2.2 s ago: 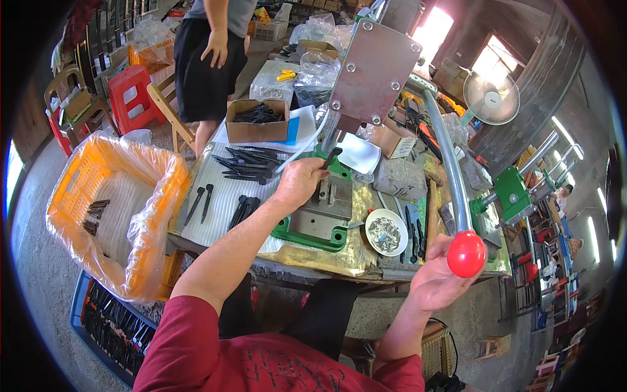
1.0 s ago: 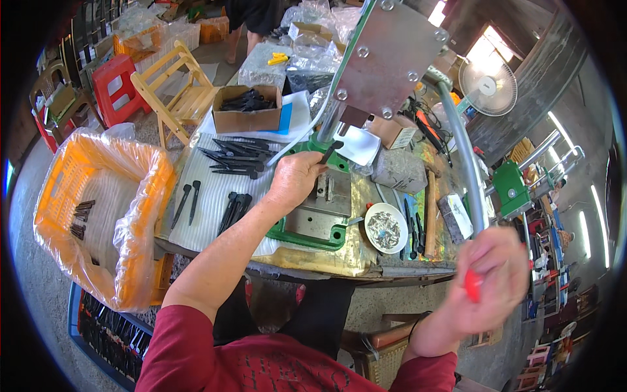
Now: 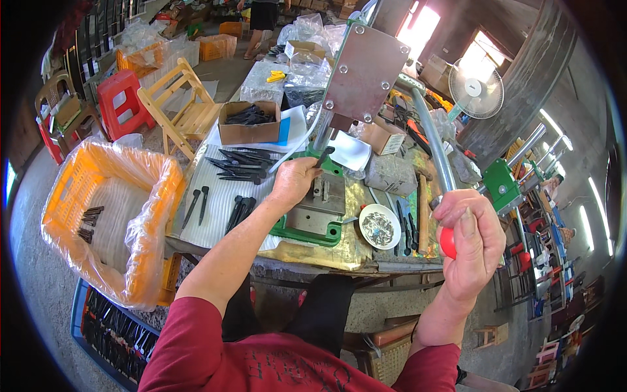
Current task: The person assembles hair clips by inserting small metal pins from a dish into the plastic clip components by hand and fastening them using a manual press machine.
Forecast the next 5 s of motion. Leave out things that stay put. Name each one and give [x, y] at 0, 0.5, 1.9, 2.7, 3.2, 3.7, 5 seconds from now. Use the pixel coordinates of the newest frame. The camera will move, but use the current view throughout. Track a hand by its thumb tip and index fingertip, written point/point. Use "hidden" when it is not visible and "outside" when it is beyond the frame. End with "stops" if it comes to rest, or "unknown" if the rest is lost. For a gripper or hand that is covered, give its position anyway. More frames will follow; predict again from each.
metal press lever with red ball knob: [441, 167] [405, 167] [448, 168] stops
black plastic hair clip: [321, 160] [323, 160] [222, 182] [230, 215] [230, 215] [230, 215] hidden
black plastic hair clip: hidden hidden [245, 180] [245, 180] [240, 181] [301, 267] [298, 281]
left hand: [319, 170]/[316, 165] [321, 171]/[317, 166] [226, 196]/[218, 196] [231, 181]/[229, 177] [229, 183]/[225, 179] [274, 263]/[274, 258] [293, 291]/[296, 289]
right hand: [468, 213]/[451, 219] [375, 231]/[378, 236] [354, 271]/[349, 269] [336, 283]/[331, 282] [333, 281]/[329, 281] [328, 273]/[325, 263] [381, 223]/[379, 221]

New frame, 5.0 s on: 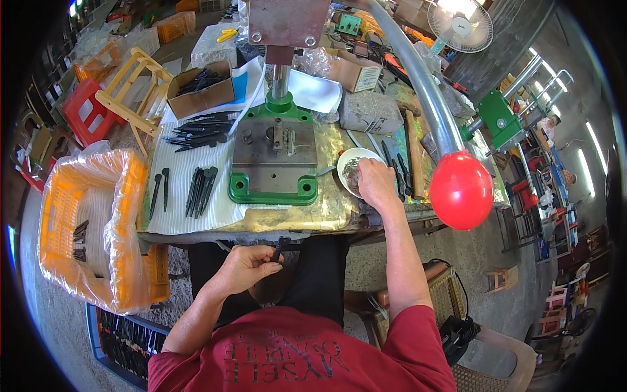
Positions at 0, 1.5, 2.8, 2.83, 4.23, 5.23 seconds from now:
metal press lever with red ball knob: [433, 106] [433, 106] [433, 106] [433, 106] [433, 106] [412, 79]
black plastic hair clip: [278, 252] [262, 212] [252, 201] [250, 194] [263, 107] [276, 110]
left hand: [277, 263]/[279, 260] [269, 218]/[275, 214] [265, 204]/[268, 201] [263, 197]/[266, 195] [270, 116]/[270, 114] [276, 119]/[277, 116]
right hand: [367, 170]/[364, 168] [297, 236]/[305, 223] [297, 229]/[307, 215] [298, 228]/[308, 216] unknown

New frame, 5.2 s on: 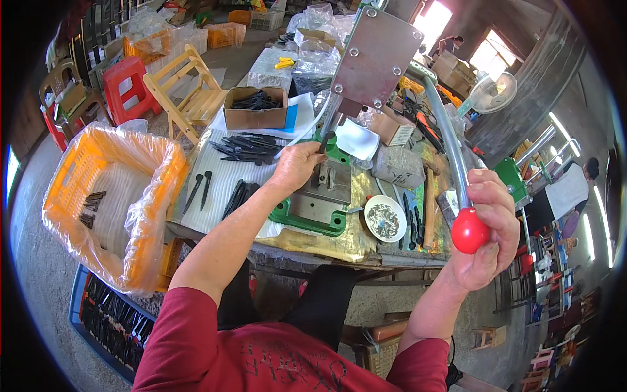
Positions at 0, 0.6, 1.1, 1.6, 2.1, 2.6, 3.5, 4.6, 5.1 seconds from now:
metal press lever with red ball knob: [455, 159] [452, 148] [446, 136] [412, 146] [433, 143] [439, 142] [452, 151] [451, 157] [451, 157]
black plastic hair clip: [323, 146] [323, 146] [323, 148] [327, 148] [326, 147] [326, 147] [300, 130] [312, 141] [311, 140]
left hand: [321, 154]/[321, 151] [322, 156]/[321, 153] [322, 157]/[320, 153] [323, 159]/[323, 153] [324, 155]/[323, 149] [323, 153]/[322, 150] [311, 139]/[312, 141] [317, 150]/[317, 148] [317, 150]/[316, 148]
right hand: [492, 264]/[479, 203] [497, 249]/[472, 220] [461, 224]/[446, 229] [371, 231]/[383, 238] [418, 242]/[419, 239] [457, 256]/[437, 238] [487, 273]/[487, 220] [460, 271]/[466, 245] [458, 270]/[461, 245]

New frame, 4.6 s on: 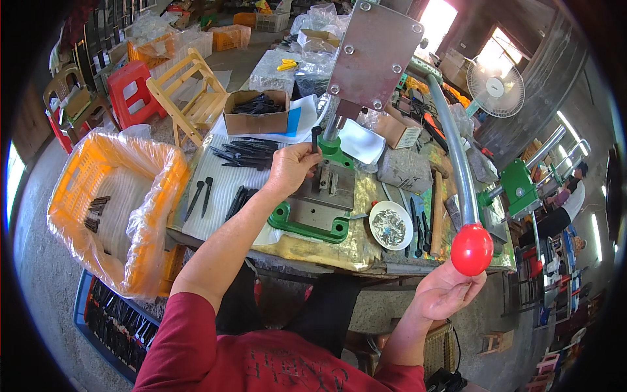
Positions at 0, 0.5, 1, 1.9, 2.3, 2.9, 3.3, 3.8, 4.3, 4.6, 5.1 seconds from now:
metal press lever with red ball knob: [459, 165] [459, 164] [459, 165] [457, 163] [455, 160] [455, 152] [462, 147] [417, 150] [455, 145] [456, 148] [457, 153]
black plastic hair clip: [315, 146] [314, 145] [314, 144] [327, 151] [327, 150] [329, 150] [330, 150] [331, 152] [330, 151] [329, 150] [308, 139]
right hand: [466, 287]/[474, 259] [464, 285]/[469, 258] [465, 284]/[465, 259] [473, 280]/[477, 247] [482, 291]/[497, 243] [491, 287]/[478, 237] [525, 269]/[493, 235] [377, 239]/[384, 242] [495, 276]/[467, 237] [495, 270]/[467, 237] [493, 267]/[466, 233]

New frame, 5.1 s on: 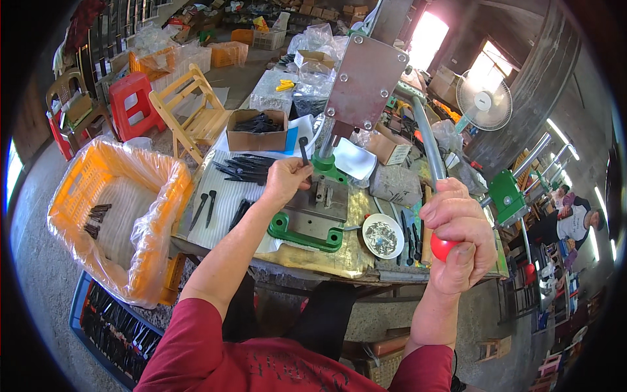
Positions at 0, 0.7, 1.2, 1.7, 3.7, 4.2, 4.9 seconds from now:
metal press lever with red ball knob: [435, 165] [435, 172] [433, 187] stops
black plastic hair clip: [305, 157] [285, 166] [253, 169] [231, 208] [232, 216] stops
black plastic hair clip: hidden hidden hidden hidden [302, 268] [292, 255] [292, 261]
left hand: [311, 167]/[311, 169] [295, 171]/[299, 171] [267, 179]/[270, 176] [235, 218]/[226, 215] [308, 275]/[310, 269] [305, 264]/[305, 263] [303, 273]/[303, 269]
right hand: [466, 252]/[443, 229] [482, 283]/[484, 229] [412, 276]/[409, 264] [368, 288]/[358, 288] [310, 293]/[307, 292] [379, 251]/[380, 249] [377, 238]/[379, 234]

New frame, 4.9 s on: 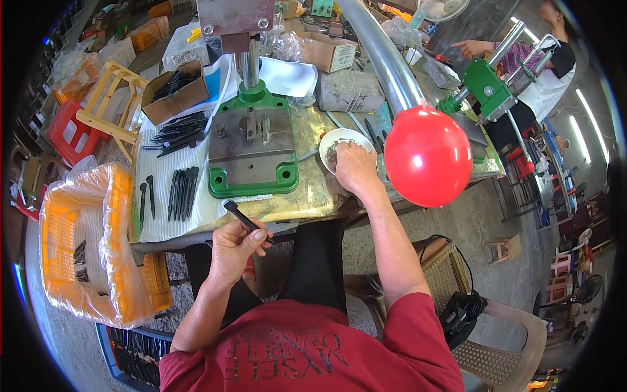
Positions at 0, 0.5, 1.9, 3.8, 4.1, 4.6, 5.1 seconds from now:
black plastic hair clip: [247, 221] [241, 223] [253, 219] [262, 224] [253, 217] [245, 215] [244, 215]
left hand: [263, 231]/[264, 226] [257, 232]/[259, 227] [266, 226]/[268, 220] [277, 230]/[275, 226] [268, 224]/[271, 218] [250, 216]/[258, 211] [251, 216]/[259, 211]
right hand: [343, 159]/[346, 155] [346, 156]/[349, 150] [310, 195]/[314, 187] [284, 232]/[284, 233] stops

